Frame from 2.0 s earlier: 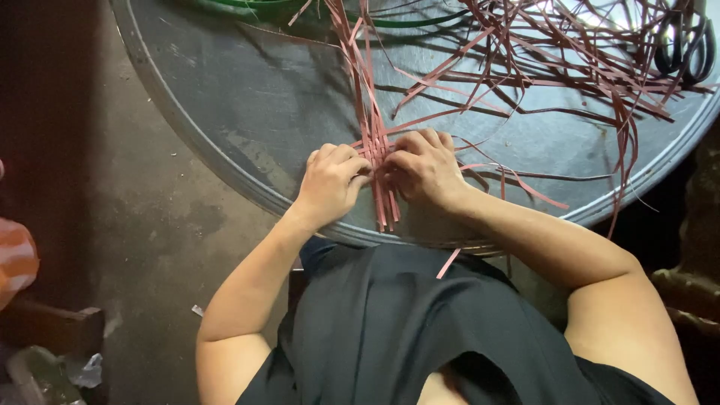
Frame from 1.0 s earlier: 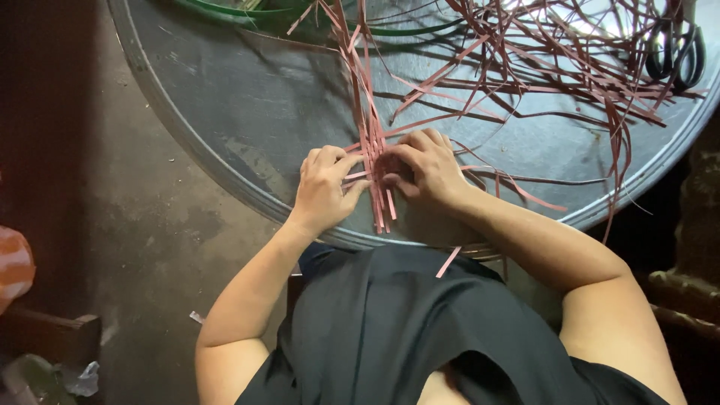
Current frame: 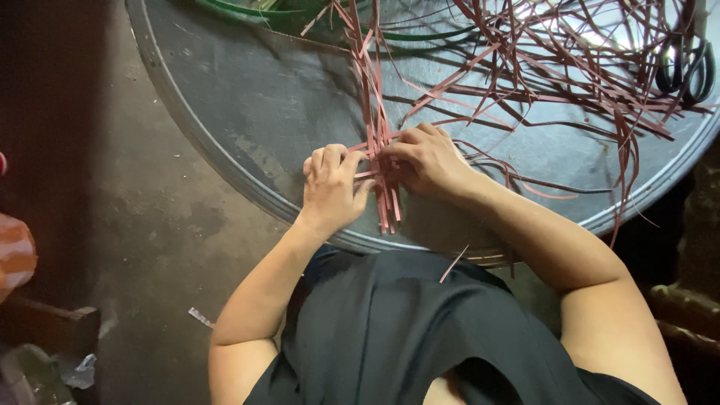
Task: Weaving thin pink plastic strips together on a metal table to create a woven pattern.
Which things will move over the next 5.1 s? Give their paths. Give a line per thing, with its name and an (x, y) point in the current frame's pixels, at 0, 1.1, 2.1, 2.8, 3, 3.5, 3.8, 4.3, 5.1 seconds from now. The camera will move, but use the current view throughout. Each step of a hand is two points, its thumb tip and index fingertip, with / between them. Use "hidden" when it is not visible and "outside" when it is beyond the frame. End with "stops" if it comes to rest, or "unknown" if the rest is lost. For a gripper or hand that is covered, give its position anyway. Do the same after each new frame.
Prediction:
right hand: (387, 177)/(379, 156) (386, 181)/(385, 158) (387, 178)/(385, 154) (386, 181)/(386, 157) (385, 180)/(385, 158) (385, 179)/(387, 161) (384, 180)/(387, 161) (390, 180)/(393, 143) (388, 181)/(392, 143)

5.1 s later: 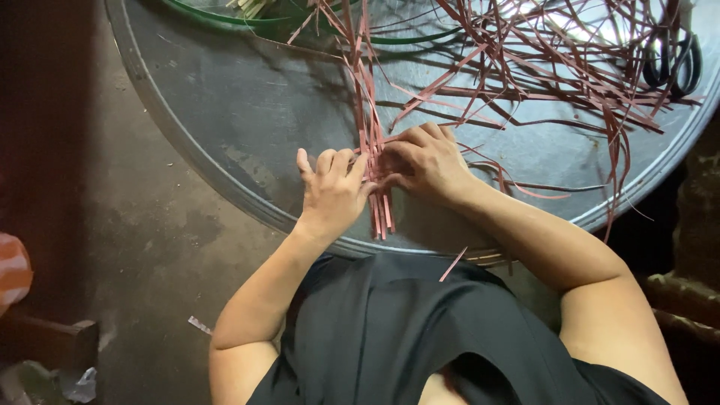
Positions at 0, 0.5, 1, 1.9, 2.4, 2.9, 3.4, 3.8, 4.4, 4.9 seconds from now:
right hand: (381, 187)/(383, 148) (380, 183)/(386, 151) (381, 182)/(388, 158) (384, 184)/(382, 160) (381, 188)/(385, 163) (382, 188)/(383, 161) (382, 186)/(382, 160) (383, 187)/(383, 143) stops

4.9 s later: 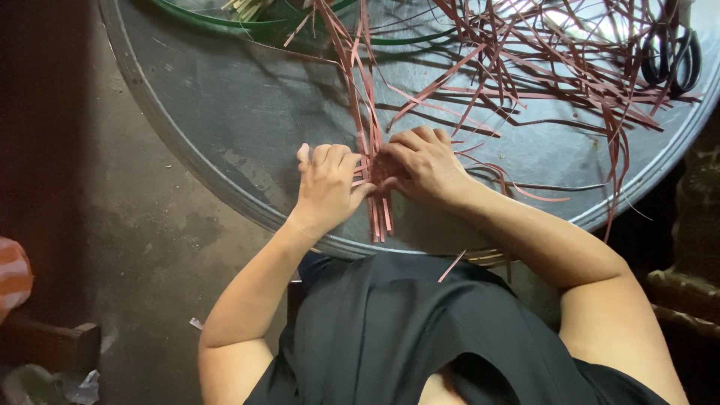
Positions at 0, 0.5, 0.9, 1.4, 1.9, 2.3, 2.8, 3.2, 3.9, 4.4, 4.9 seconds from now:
thin pink plastic strip: (435, 107) (435, 107) (435, 107) (435, 107) (435, 107) (435, 107) (435, 107) (432, 113) (478, 86) (529, 57) (559, 112)
left hand: (367, 188)/(357, 161) (366, 189)/(355, 164) (368, 190)/(355, 165) (374, 187)/(375, 163) (379, 192)/(384, 166) stops
right hand: (379, 188)/(380, 151) (380, 191)/(380, 155) (378, 191)/(381, 156) (381, 191)/(380, 157) (457, 160)/(453, 154) (561, 133)/(558, 126) (557, 125)/(550, 75) (423, 121)/(424, 108) unknown

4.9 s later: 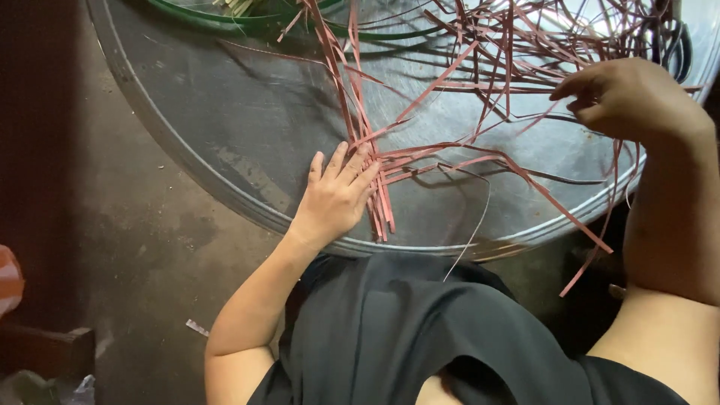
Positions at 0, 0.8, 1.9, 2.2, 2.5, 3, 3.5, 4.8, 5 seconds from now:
thin pink plastic strip: (554, 105) (484, 124) (489, 84) (490, 73) (505, 128) (505, 131) (517, 135) (515, 134) (504, 133)
folded pink plastic strip: (433, 85) (433, 85) (473, 43) hidden hidden hidden hidden hidden hidden
left hand: (370, 187)/(378, 165) (356, 192)/(376, 169) (370, 187)/(375, 170) (370, 186)/(372, 173) (358, 191)/(375, 170) (369, 188)/(376, 171) (370, 191)/(376, 168) stops
right hand: (586, 109)/(554, 98) (382, 116)/(377, 110) (440, 36)/(440, 34) (407, 35)/(410, 35) (408, 107)/(403, 109) (401, 131)/(389, 128) (400, 134)/(386, 128) (393, 141)/(380, 137) (386, 144)/(379, 142)

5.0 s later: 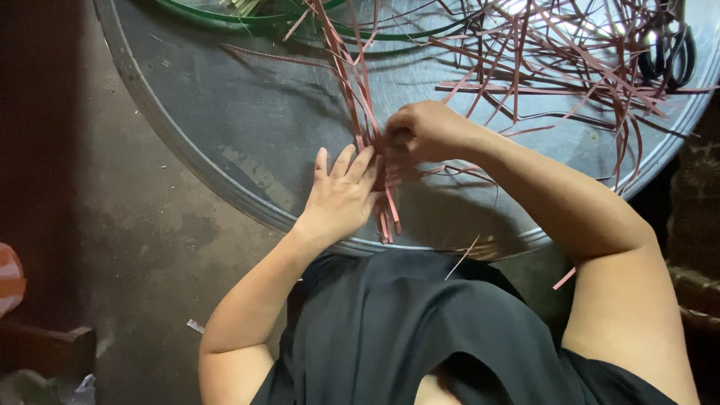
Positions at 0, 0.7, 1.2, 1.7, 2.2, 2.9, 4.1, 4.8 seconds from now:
thin pink plastic strip: (512, 133) (499, 141) (493, 153) (492, 155) (491, 155) (492, 156) (491, 159) (520, 157)
left hand: (375, 195)/(377, 163) (373, 192)/(375, 165) (368, 141)/(372, 135) (374, 138)/(373, 130) (372, 144)/(375, 138) (372, 144)/(373, 141) (368, 158)/(372, 148) (372, 162)/(369, 148)

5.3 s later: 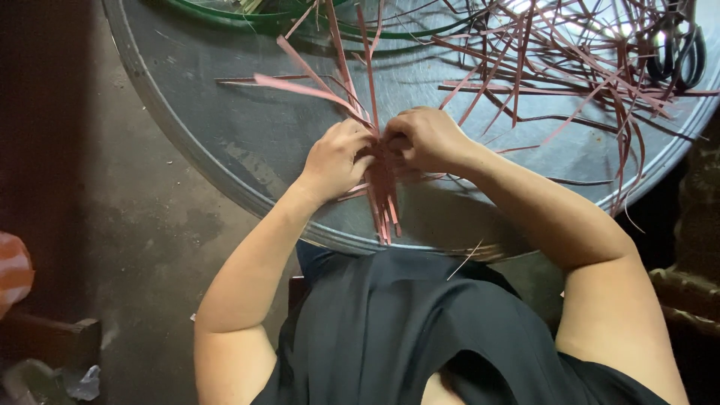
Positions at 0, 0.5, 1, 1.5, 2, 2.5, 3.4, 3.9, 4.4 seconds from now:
thin pink plastic strip: (503, 151) (510, 145) (484, 143) (474, 145) stops
left hand: (372, 161)/(372, 144) (372, 160)/(368, 143) (364, 161)/(361, 149) (362, 141)/(363, 130) (351, 105)/(352, 95) (345, 78)/(332, 72) (367, 114)/(368, 109) (363, 147)/(372, 143) (377, 168)/(383, 138)
right hand: (395, 146)/(388, 143) (406, 149)/(403, 140) (391, 150)/(385, 139) (381, 166)/(375, 153) (385, 163)/(375, 153) (384, 162)/(375, 152) (386, 164)/(377, 154) stops

